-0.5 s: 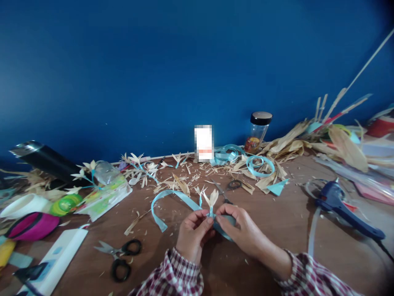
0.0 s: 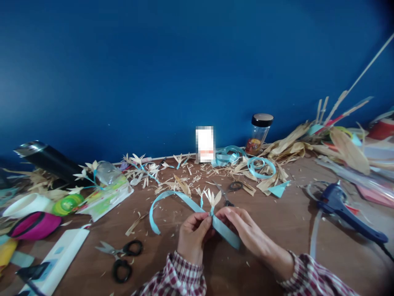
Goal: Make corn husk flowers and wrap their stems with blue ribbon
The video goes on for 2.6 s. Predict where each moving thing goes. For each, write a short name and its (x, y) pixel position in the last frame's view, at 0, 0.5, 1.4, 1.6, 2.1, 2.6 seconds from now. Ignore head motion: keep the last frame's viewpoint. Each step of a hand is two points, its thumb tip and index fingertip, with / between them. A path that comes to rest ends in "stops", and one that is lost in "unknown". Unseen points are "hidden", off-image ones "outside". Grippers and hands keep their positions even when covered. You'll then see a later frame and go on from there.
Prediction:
left hand: (212, 217)/(208, 217) (213, 218)/(209, 217) (217, 221)/(214, 214) (215, 220)/(213, 213) (214, 217)/(211, 209) (214, 219)/(213, 214)
right hand: (224, 210)/(219, 226) (216, 220)/(216, 223) (215, 221)/(214, 222) (216, 218)/(214, 220) (217, 217)/(214, 216) (221, 214)/(217, 218)

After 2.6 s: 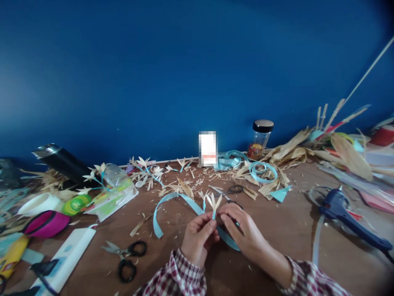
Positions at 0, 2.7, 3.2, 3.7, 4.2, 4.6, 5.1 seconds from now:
corn husk flower: (214, 205) (224, 214) (222, 214) stops
left hand: (217, 221)/(215, 217) (221, 232)/(226, 237) (218, 230)/(224, 238) (221, 229)/(224, 237) (224, 228)/(225, 239) (219, 223)/(224, 234) (224, 229)/(224, 238)

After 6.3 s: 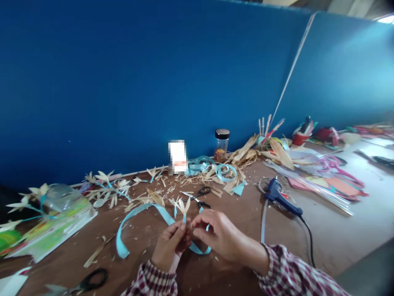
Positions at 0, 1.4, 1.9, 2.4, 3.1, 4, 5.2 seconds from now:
corn husk flower: (184, 209) (165, 209) (167, 211) (168, 213) (179, 220) (146, 206) (140, 199)
left hand: (188, 224)/(189, 222) (172, 222)/(172, 213) (175, 226)/(174, 220) (174, 226)/(177, 221) (182, 239)/(185, 237) (154, 215)/(156, 212) (146, 212)/(152, 218)
right hand: (196, 231)/(193, 231) (217, 200)/(214, 194) (202, 194)/(200, 195) (198, 195)/(196, 197) (178, 231)/(180, 216) (162, 196)/(164, 198) (140, 194)/(146, 201)

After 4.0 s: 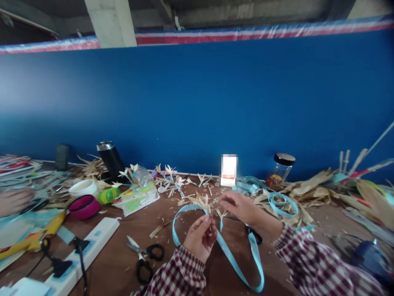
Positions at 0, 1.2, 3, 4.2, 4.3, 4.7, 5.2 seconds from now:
corn husk flower: (205, 206) (199, 198) (191, 197) (190, 202) (190, 202) (189, 201) (194, 189)
left hand: (213, 217)/(212, 215) (206, 211)/(207, 219) (195, 207)/(188, 201) (197, 208)/(195, 210) (197, 208)/(195, 209) (195, 208)/(186, 206) (197, 209)/(190, 207)
right hand: (221, 202)/(220, 205) (199, 193)/(202, 201) (187, 204)/(188, 210) (195, 186)/(196, 185) (195, 183)/(196, 184) (186, 203)/(192, 204) (195, 181)/(196, 179)

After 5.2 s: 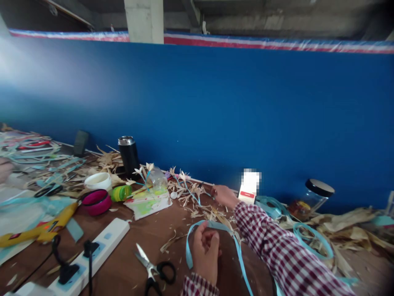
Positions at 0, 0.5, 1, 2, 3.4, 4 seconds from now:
corn husk flower: (214, 204) (220, 192) (232, 232) (230, 237) (235, 244) (237, 245)
long light blue ribbon: (239, 252) (239, 252) (239, 252) (239, 252) (280, 275) (281, 272)
left hand: (217, 230)/(207, 224) (223, 230)/(220, 227) (236, 247)/(236, 245) (230, 248)/(233, 248) (245, 259)/(240, 257) (250, 264)/(242, 261)
right hand: (211, 193)/(211, 190) (221, 203)/(216, 201) (248, 254)/(236, 251) (253, 291)/(244, 281) (255, 290)/outside (257, 287)/outside

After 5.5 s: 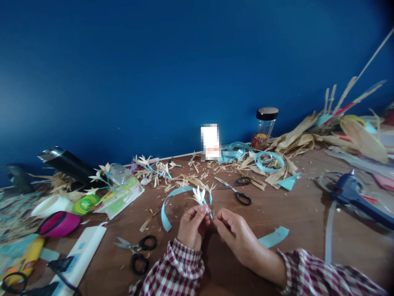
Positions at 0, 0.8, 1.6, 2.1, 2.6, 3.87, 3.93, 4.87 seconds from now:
corn husk flower: (199, 197) (200, 199) (197, 201) (198, 202) (200, 201) (190, 195) (185, 197) hidden
left hand: (207, 207)/(205, 207) (209, 210)/(206, 213) (211, 210)/(206, 218) (213, 211)/(209, 219) (215, 213)/(211, 220) (198, 203)/(196, 204) (195, 203)/(192, 204) unknown

